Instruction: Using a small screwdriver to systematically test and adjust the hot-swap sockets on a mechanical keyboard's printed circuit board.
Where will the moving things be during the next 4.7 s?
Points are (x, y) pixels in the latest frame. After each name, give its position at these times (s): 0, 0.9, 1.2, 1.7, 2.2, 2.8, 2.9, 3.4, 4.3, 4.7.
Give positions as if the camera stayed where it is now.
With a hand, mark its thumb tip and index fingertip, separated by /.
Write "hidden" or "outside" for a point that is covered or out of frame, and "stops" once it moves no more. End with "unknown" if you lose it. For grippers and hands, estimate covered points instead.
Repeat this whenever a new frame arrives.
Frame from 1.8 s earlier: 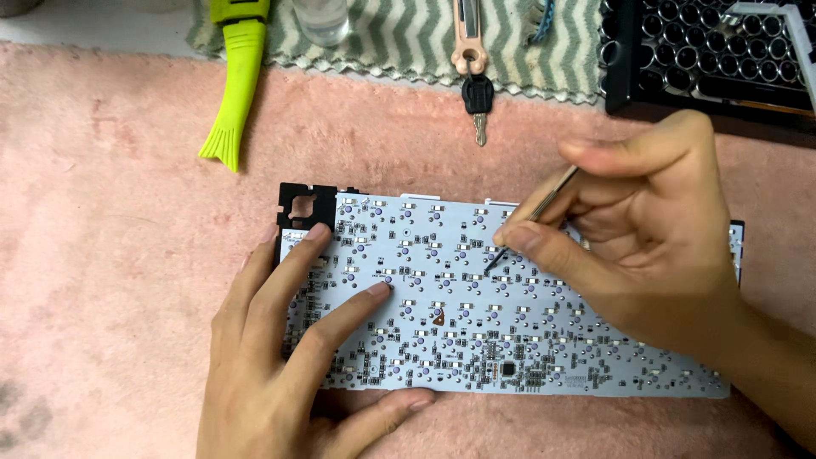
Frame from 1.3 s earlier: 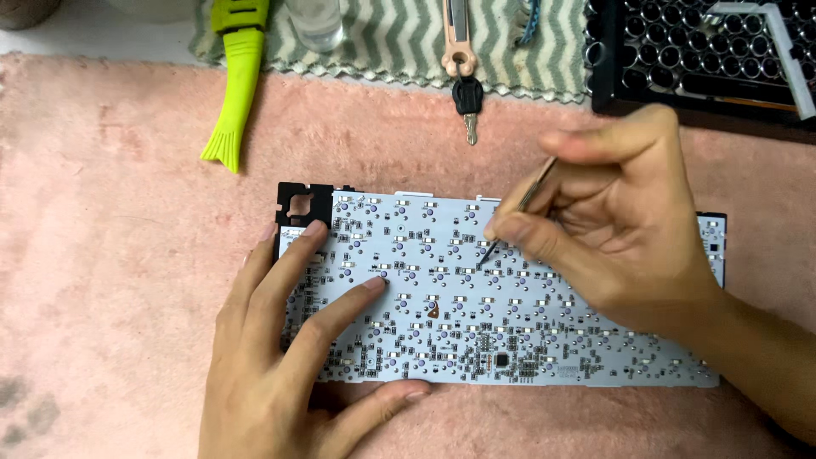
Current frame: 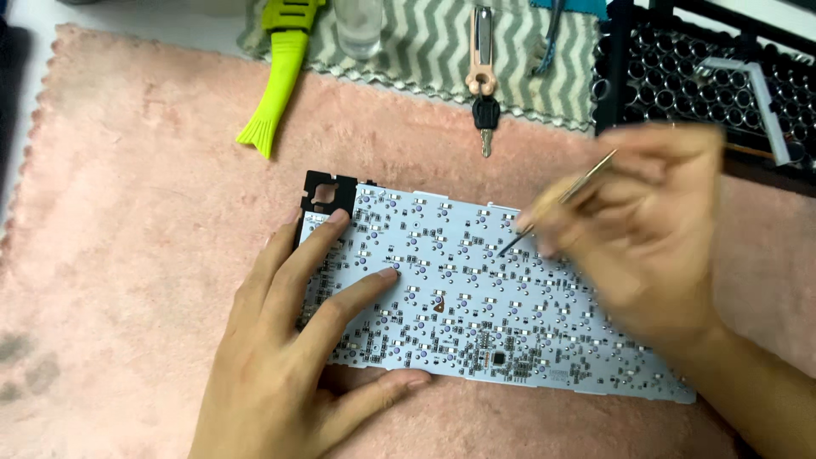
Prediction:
small metal screwdriver: (558, 201) (531, 182) (515, 202) (509, 208) (509, 213) (516, 226) (514, 228) (514, 237) (769, 230) (787, 258)
left hand: (424, 382)/(390, 278) (424, 377)/(389, 274) (422, 369)/(384, 272) (426, 373)/(390, 271) (427, 370)/(389, 268) (425, 377)/(387, 273) (425, 375)/(388, 274) (423, 375)/(388, 273) (415, 403)/(376, 296) (417, 415)/(385, 316)
right hand: (534, 222)/(574, 174) (520, 195)/(566, 115) (500, 220)/(544, 147) (490, 225)/(543, 148) (491, 233)/(551, 160) (501, 243)/(567, 181) (497, 250)/(561, 186) (495, 258)/(542, 179) (743, 243)/(812, 181) (776, 264)/outside

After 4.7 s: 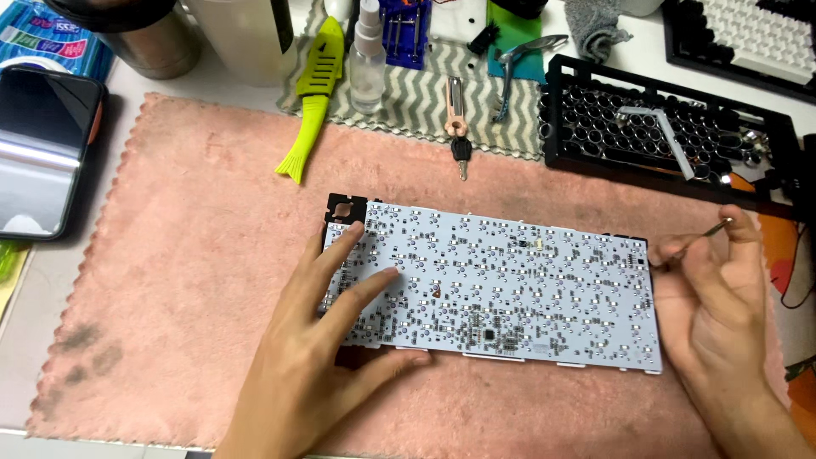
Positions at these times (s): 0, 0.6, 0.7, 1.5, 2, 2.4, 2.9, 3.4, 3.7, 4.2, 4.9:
small metal screwdriver: (695, 242) (720, 245) (704, 240) (501, 205) (491, 209) (493, 209) (494, 209) (494, 211) (494, 210) (494, 215) (505, 214)
white keyboard circuit board: (490, 286) (514, 296) stops
left hand: (425, 362)/(398, 281) (455, 361)/(427, 287) (457, 362)/(426, 286) (459, 334)/(436, 282) (459, 325)/(434, 276) (459, 329)/(434, 279) (461, 331)/(433, 279) (461, 332)/(433, 279) (460, 331)/(433, 279) (461, 333)/(433, 278) (463, 341)/(435, 278)
right hand: (688, 246)/(726, 213) (714, 247)/(746, 212) (687, 244)/(727, 187) (494, 214)/(514, 163) (485, 219)/(500, 171) (484, 219)/(499, 171) (484, 220)/(500, 171) (483, 222)/(500, 173) (483, 222)/(500, 174) (488, 229)/(505, 174) (502, 217)/(527, 175)

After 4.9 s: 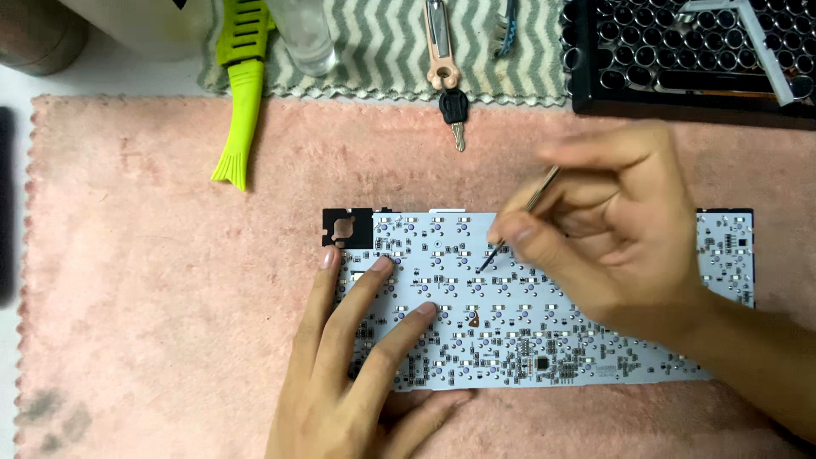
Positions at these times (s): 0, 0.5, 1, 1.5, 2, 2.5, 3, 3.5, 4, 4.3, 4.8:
small metal screwdriver: (519, 218) (514, 245) (504, 249) (501, 225) (495, 231) (494, 264) (504, 245) (504, 263) (501, 276) stops
right hand: (516, 221)/(552, 156) (494, 256)/(505, 179) (492, 258)/(479, 205) (496, 232)/(536, 164) (492, 235)/(532, 176) (485, 271)/(490, 215) (503, 253)/(529, 182) (499, 274)/(520, 212) (488, 280)/(507, 231) (488, 286)/(496, 264) (489, 290)/(499, 280)

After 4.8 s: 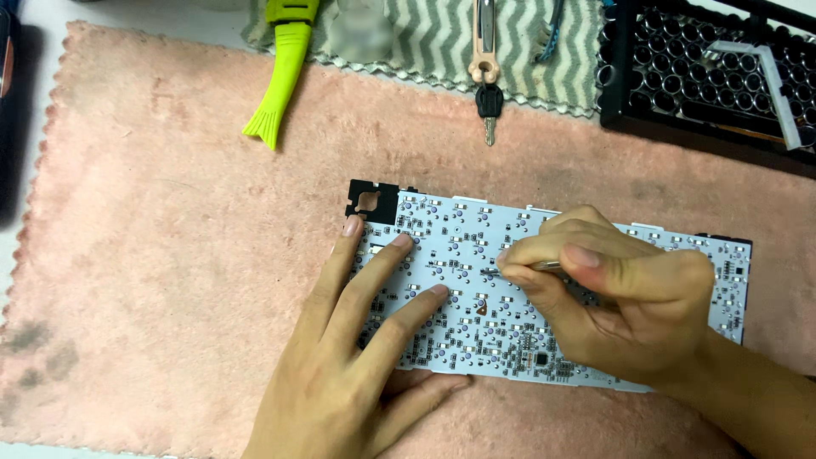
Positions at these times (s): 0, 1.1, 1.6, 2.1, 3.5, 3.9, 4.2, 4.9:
small metal screwdriver: (530, 266) (529, 209) (518, 240) (510, 237) (480, 184) (478, 193) (480, 192) (488, 194)
left hand: (468, 384)/(441, 293) (470, 376)/(442, 287) (467, 375)/(440, 286) (466, 374)/(439, 288) (465, 363)/(439, 285) stops
right hand: (513, 277)/(526, 267) (533, 224)/(562, 192) (491, 251)/(501, 231) (488, 239)/(494, 232) (471, 180)/(463, 128) (467, 188)/(465, 139) (470, 187)/(471, 144) (483, 187)/(481, 151)

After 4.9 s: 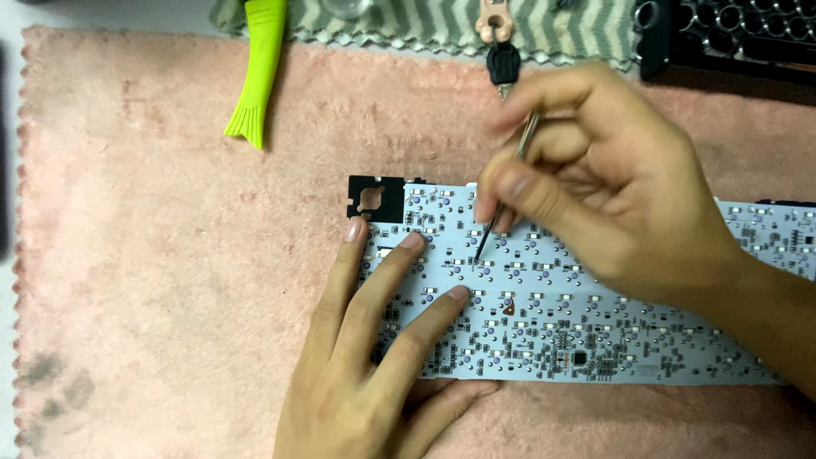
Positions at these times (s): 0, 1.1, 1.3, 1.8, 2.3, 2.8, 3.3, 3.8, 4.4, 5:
small metal screwdriver: (506, 186) (494, 188) (494, 191) (499, 192) (497, 193) (513, 175) (504, 193) (502, 195) (525, 151) (496, 154)
left hand: (497, 384)/(461, 295) (493, 383)/(458, 293) (494, 389)/(458, 294) (494, 391)/(457, 297) (492, 391)/(457, 295) (495, 395)/(458, 297) (492, 393)/(457, 296) (493, 392)/(458, 297) (494, 396)/(457, 300) (479, 390)/(448, 297)
right hand: (498, 179)/(494, 134) (481, 187)/(477, 138) (481, 192)/(476, 144) (488, 189)/(485, 140) (482, 196)/(486, 146) (496, 173)/(498, 116) (487, 188)/(493, 148) (486, 192)/(494, 151) (512, 146)/(504, 80) (490, 144)/(484, 113)

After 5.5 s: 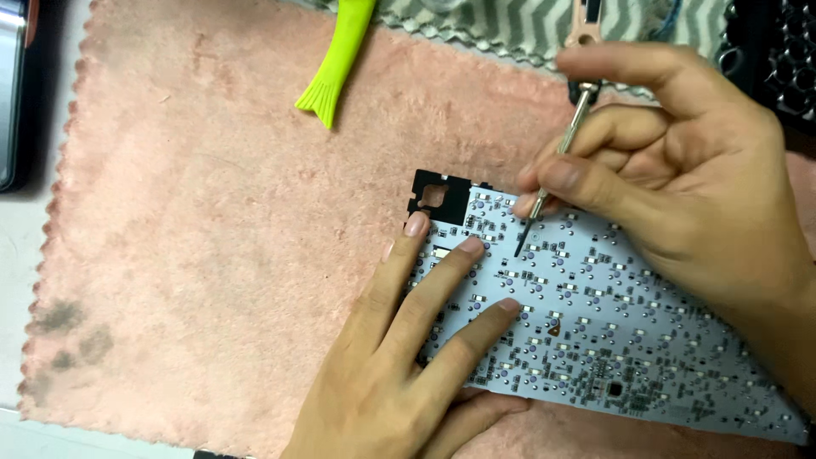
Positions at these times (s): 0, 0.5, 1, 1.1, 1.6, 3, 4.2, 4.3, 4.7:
small metal screwdriver: (553, 170) (551, 180) (546, 185) (546, 185) (549, 181) (560, 200) (540, 279) (538, 279) hidden
left hand: (529, 401)/(509, 308) (541, 402)/(517, 309) (541, 402)/(518, 307) (541, 401)/(517, 306) (542, 401)/(517, 305) (539, 397)/(515, 303) (533, 420)/(512, 322) (535, 421)/(512, 322) (539, 433)/(515, 328)
right hand: (538, 173)/(548, 66) (528, 188)/(554, 96) (524, 193)/(543, 108) (523, 193)/(543, 109) (526, 192)/(548, 104) (540, 197)/(580, 125) (530, 279)/(580, 265) (528, 282)/(573, 264) (516, 277)/(560, 253)

